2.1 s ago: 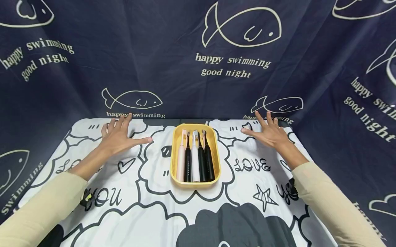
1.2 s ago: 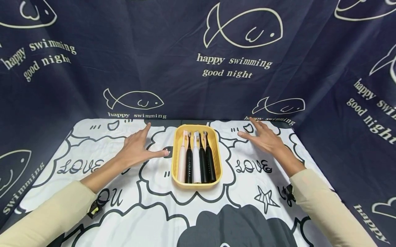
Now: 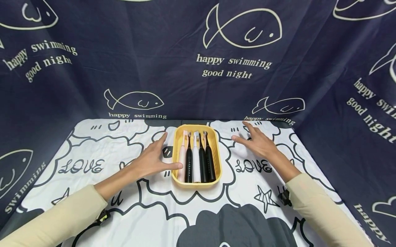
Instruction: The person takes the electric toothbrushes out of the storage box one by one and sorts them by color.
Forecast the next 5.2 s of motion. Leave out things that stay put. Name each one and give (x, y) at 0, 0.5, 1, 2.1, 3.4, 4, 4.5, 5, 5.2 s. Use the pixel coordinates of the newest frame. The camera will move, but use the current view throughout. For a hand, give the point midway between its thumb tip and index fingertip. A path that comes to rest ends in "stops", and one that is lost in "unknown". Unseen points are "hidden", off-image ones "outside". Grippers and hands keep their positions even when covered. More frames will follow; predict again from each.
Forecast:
left hand: (177, 147) (182, 152) (186, 155) (187, 159) stops
right hand: (243, 128) (239, 129) (233, 131) (222, 136) (211, 144) (210, 148) (210, 146) stops

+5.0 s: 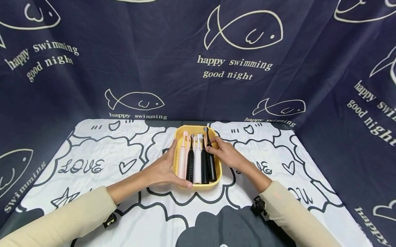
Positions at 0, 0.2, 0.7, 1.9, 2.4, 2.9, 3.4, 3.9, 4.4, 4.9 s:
black electric toothbrush: (211, 155) (211, 154) (213, 148) (216, 135) (217, 133) (219, 129) (222, 124) (229, 119) (240, 116) (247, 117)
right hand: (212, 146) (212, 145) (215, 140) (220, 127) (220, 126) (224, 122) (227, 118) (234, 114) (244, 112) (252, 113)

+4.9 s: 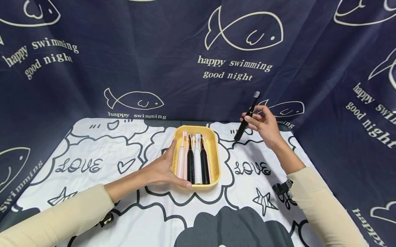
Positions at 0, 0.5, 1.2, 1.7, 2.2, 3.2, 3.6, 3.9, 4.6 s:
black electric toothbrush: (247, 117) (252, 115) (258, 115) stops
right hand: (252, 114) (257, 112) (263, 112) (266, 112) (267, 113) (260, 123) (261, 126) (261, 129) (252, 135)

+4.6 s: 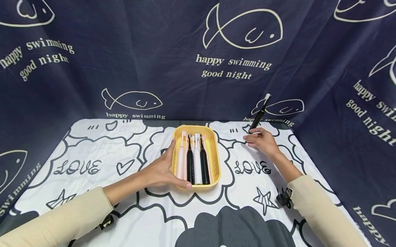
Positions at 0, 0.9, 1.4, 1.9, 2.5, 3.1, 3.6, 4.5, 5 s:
right hand: (251, 134) (233, 138) (226, 139) (220, 139) (214, 142) (207, 147) (204, 152) (206, 151) (208, 149)

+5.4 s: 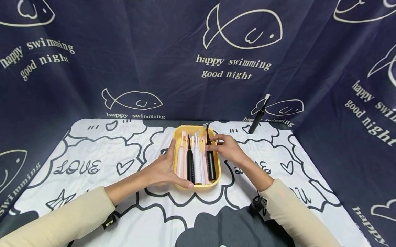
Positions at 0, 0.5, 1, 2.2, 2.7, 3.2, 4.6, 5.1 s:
black electric toothbrush: (210, 153) (213, 148) (215, 144) (217, 140) (219, 135) (222, 132) (241, 128) (250, 129)
right hand: (211, 145) (217, 139) (219, 136) (222, 132) (224, 129) (228, 127) (246, 124) (255, 126)

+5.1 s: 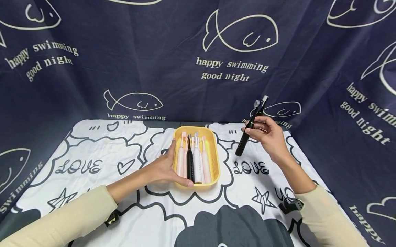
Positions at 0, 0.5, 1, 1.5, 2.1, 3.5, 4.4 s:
black electric toothbrush: (248, 129) (251, 130) (259, 131) (261, 130) (264, 129) (267, 123) (272, 120)
right hand: (253, 126) (256, 127) (264, 128) (267, 128) (270, 126) (273, 120) (278, 117)

